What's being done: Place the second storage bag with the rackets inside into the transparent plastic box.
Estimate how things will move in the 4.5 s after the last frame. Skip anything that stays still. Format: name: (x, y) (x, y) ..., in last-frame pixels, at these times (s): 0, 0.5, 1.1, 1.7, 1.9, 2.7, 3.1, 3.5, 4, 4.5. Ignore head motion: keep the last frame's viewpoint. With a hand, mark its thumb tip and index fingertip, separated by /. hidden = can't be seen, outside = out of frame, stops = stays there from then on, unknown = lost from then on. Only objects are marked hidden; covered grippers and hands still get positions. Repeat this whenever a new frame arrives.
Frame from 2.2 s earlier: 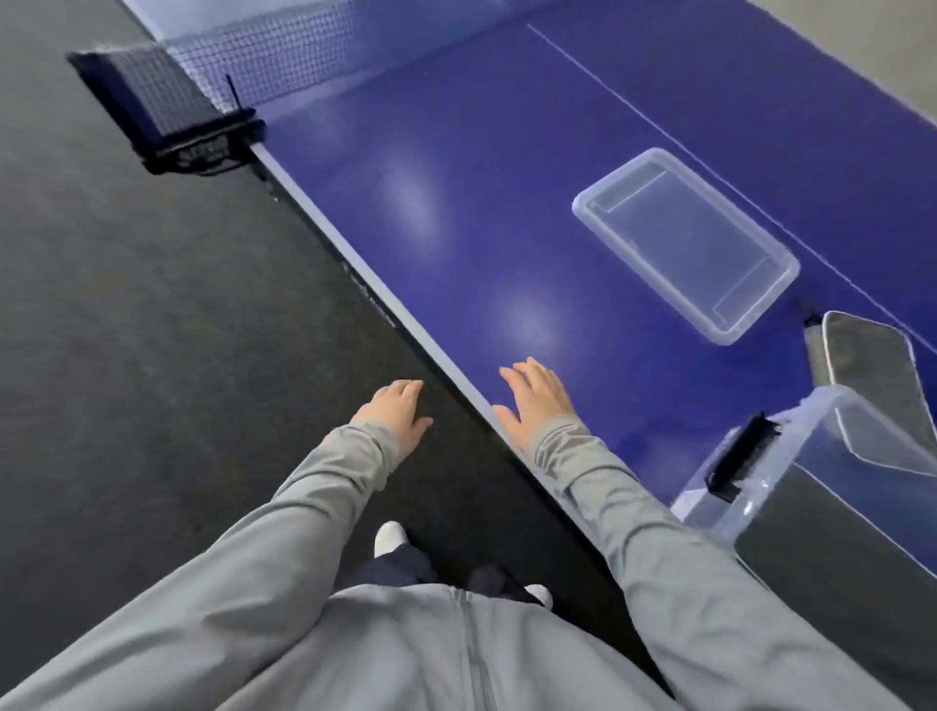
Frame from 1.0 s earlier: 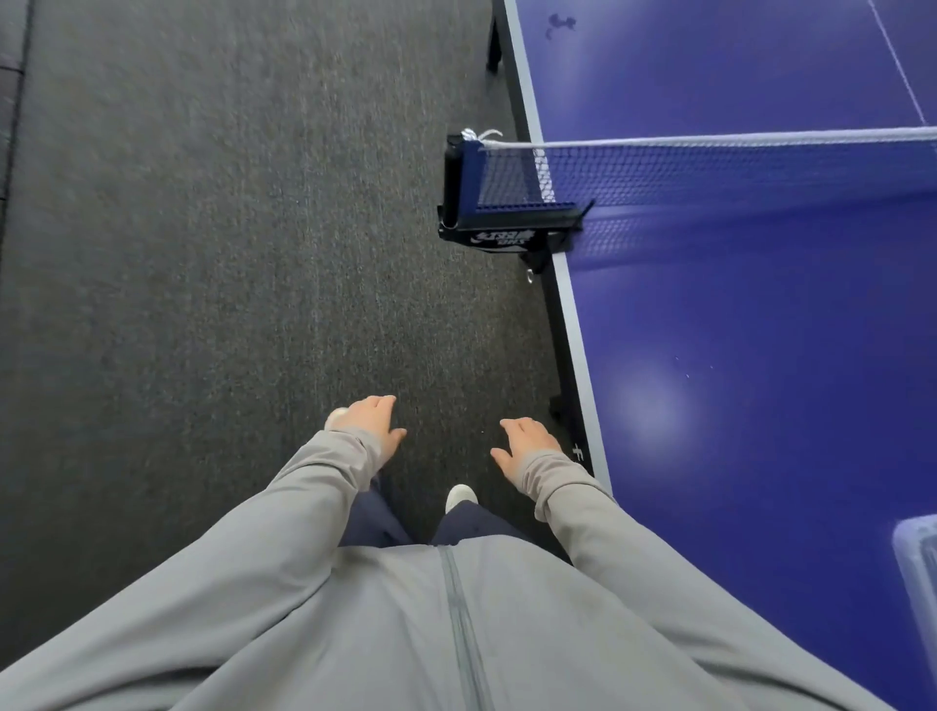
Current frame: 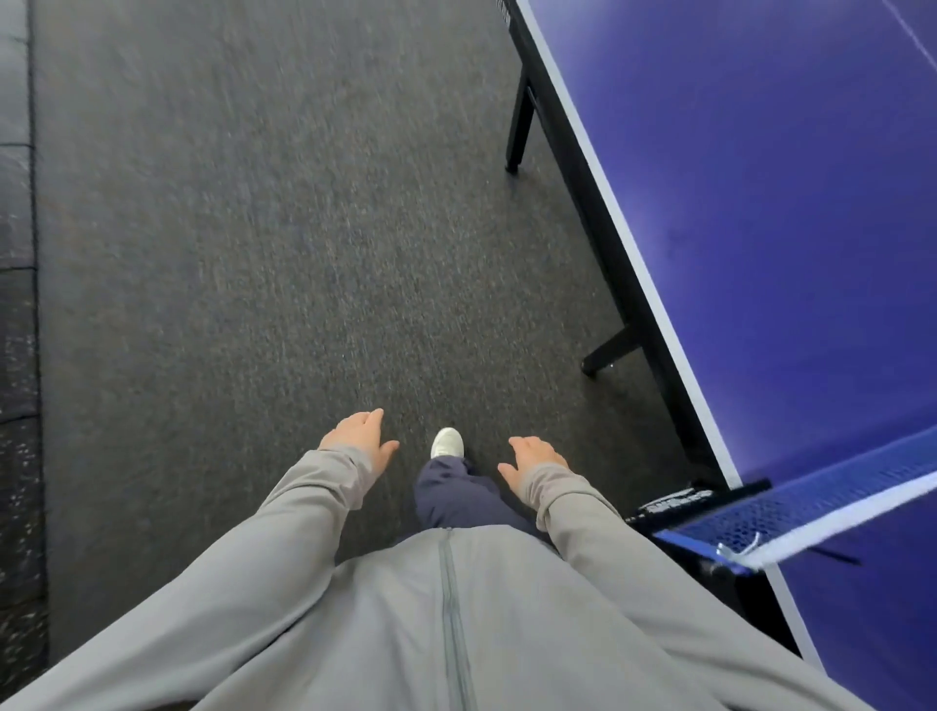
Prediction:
left hand: (395, 438)/(376, 406) (391, 269)/(375, 262) (362, 95)/(350, 101) outside outside outside outside outside outside outside
right hand: (502, 461)/(514, 441) (507, 298)/(516, 294) (447, 97)/(458, 105) outside outside outside outside outside outside outside

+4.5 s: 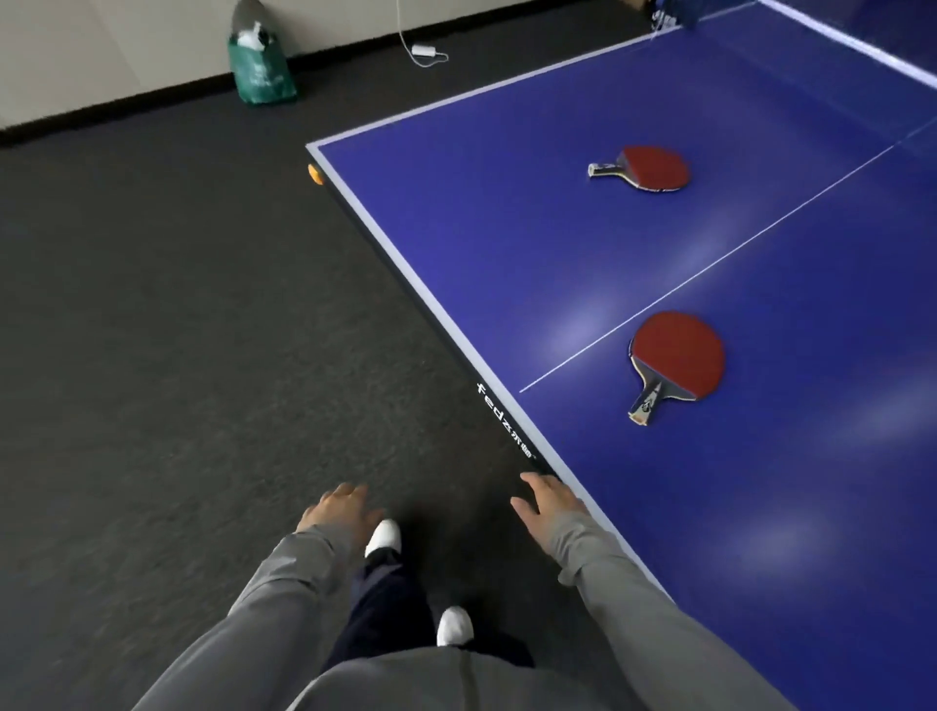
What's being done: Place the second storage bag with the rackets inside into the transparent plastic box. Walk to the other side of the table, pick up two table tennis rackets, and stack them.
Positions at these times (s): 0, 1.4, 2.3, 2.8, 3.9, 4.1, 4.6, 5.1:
red table tennis racket: (675, 359) (676, 352) (703, 248) (698, 249) (604, 263) (582, 247) (568, 253) (567, 257)
red table tennis racket: (650, 169) (650, 169) (649, 160) (648, 163) (556, 235) (543, 227) hidden hidden
left hand: (383, 503)/(367, 481) (514, 286)/(515, 280) (608, 182)/(600, 163) (614, 182)/(607, 174) (539, 280)/(536, 278) (535, 276)/(537, 279) (535, 283)/(534, 285) (561, 291)/(535, 282)
right hand: (514, 493)/(523, 470) (636, 374)/(652, 386) (666, 252)/(673, 268) (661, 255)/(671, 266) (569, 288)/(584, 293) (553, 269)/(568, 278) (532, 279)/(551, 280) (556, 314)/(586, 315)

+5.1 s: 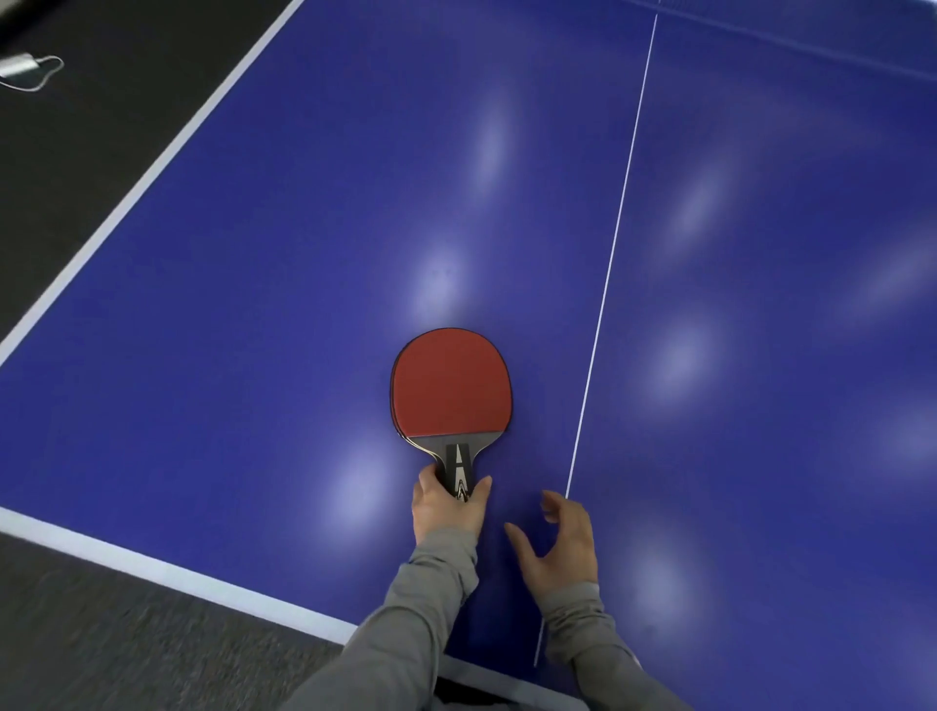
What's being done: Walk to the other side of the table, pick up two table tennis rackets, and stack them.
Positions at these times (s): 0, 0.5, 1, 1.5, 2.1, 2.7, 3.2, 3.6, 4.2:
red table tennis racket: (452, 394) (450, 395) (446, 413) (452, 481) (511, 620) outside outside outside outside
left hand: (488, 478)/(438, 465) (463, 490)/(438, 477) (452, 506)/(429, 491) (438, 587)/(421, 566) outside/(438, 694) outside outside outside outside
right hand: (507, 527)/(540, 494) (557, 533)/(583, 506) (574, 547)/(595, 514) (578, 609)/(602, 570) outside outside outside outside outside

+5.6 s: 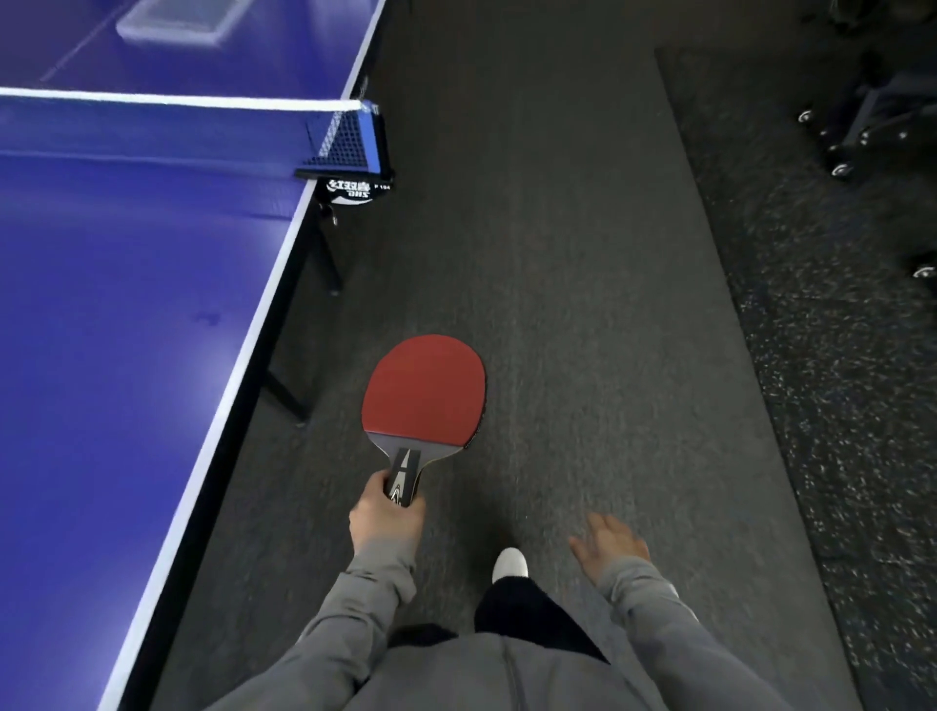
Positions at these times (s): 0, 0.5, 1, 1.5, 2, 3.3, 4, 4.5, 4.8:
red table tennis racket: (423, 400) (467, 273) (463, 173) (436, 109) (344, 104) (221, 158) (227, 172) stops
left hand: (416, 491)/(403, 479) (471, 321)/(454, 314) (462, 198)/(448, 195) (460, 113)/(446, 115) (386, 92)/(378, 100) (268, 126)/(263, 132) (281, 143)/(269, 157) (285, 138)/(270, 156) (281, 114)/(258, 139)
right hand: (570, 535)/(584, 512) (582, 345)/(591, 333) (542, 223)/(546, 212) (520, 138)/(512, 135) (447, 85)/(435, 83) (302, 74)/(283, 75) (303, 83)/(286, 84) (309, 83)/(292, 84) (311, 82)/(294, 82)

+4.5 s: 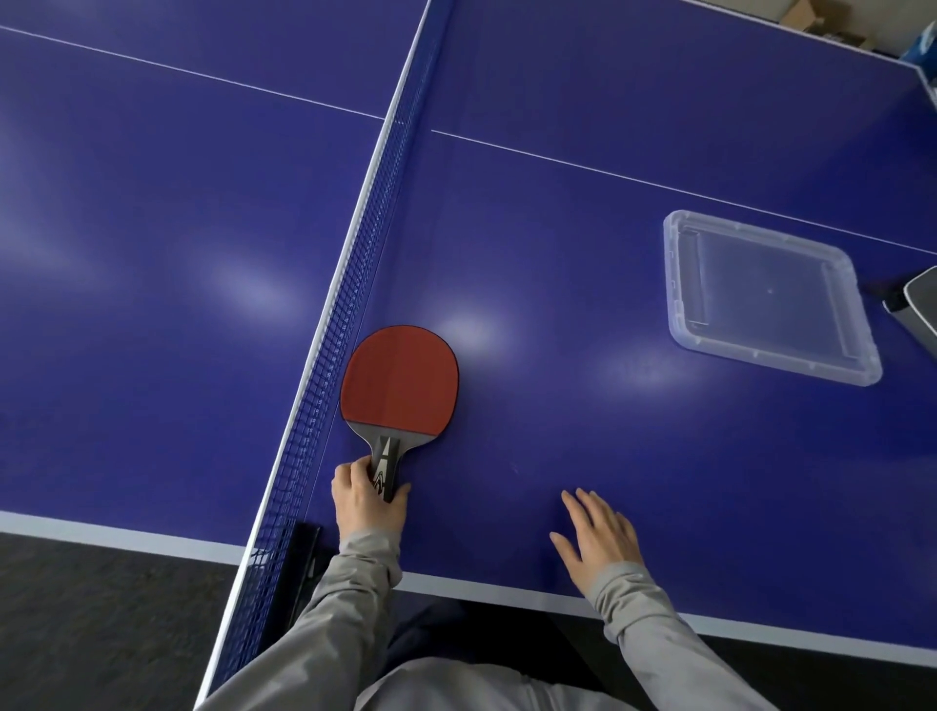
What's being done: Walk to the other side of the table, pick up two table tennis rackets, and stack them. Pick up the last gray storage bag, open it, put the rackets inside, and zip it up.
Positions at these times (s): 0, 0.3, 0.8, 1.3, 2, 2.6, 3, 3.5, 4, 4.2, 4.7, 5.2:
gray zippered racket bag with white piping: (919, 306) (919, 306) (919, 306) (919, 306) (919, 306) (919, 306) (919, 306) (919, 306) (920, 335) outside outside outside
left hand: (409, 493)/(373, 469) (422, 496)/(364, 460) (557, 528)/(540, 459) (870, 678)/(846, 598) outside outside outside outside outside outside outside outside
right hand: (554, 528)/(565, 488) (557, 532)/(570, 491) (628, 555)/(651, 516) outside outside outside outside outside outside outside outside outside

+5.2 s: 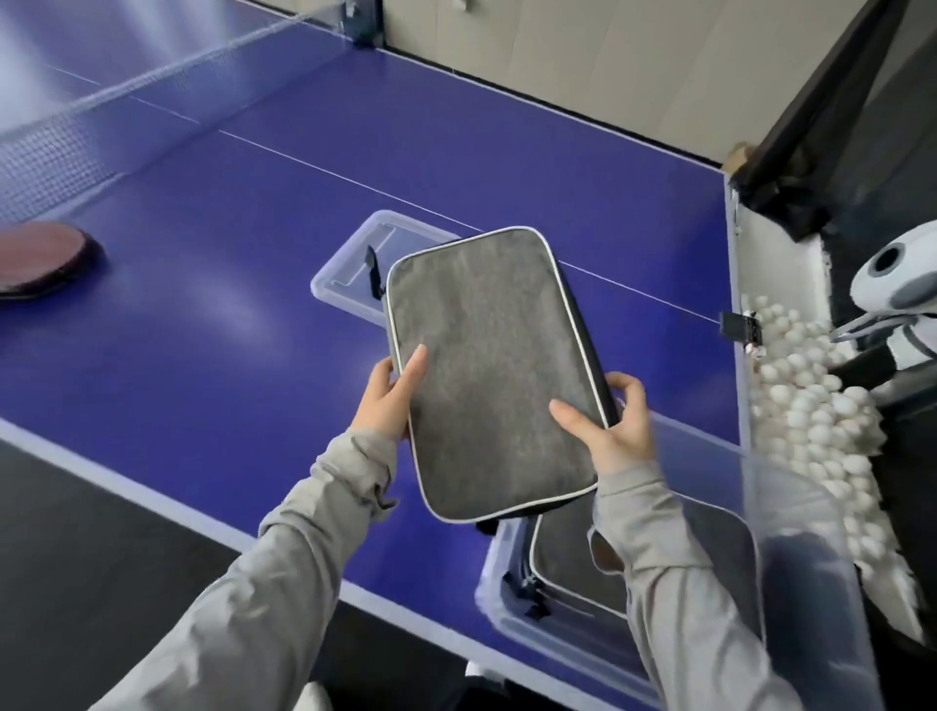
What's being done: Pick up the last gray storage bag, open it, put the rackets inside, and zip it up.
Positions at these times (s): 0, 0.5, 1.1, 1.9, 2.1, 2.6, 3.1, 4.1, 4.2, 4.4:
gray zippered racket bag with white piping: (496, 372) (214, 450) (141, 359) (89, 286) (66, 271) (84, 275) (139, 261) (149, 256) stops
left hand: (422, 348)/(420, 361) (160, 416)/(121, 390) (122, 328)/(115, 285) (114, 264)/(128, 231) (83, 238)/(108, 218) (80, 225)/(94, 216) (110, 223)/(109, 228) (110, 250)/(95, 270) (112, 253)/(96, 273) (118, 248)/(103, 266)
right hand: (551, 403)/(597, 379) (324, 466)/(346, 433) (163, 227)/(163, 226) (206, 212)/(189, 196) (218, 225)/(201, 211) (224, 276)/(210, 264) (208, 340)/(189, 325) (116, 333)/(117, 330) (112, 331)/(113, 328) (93, 320)/(102, 331)

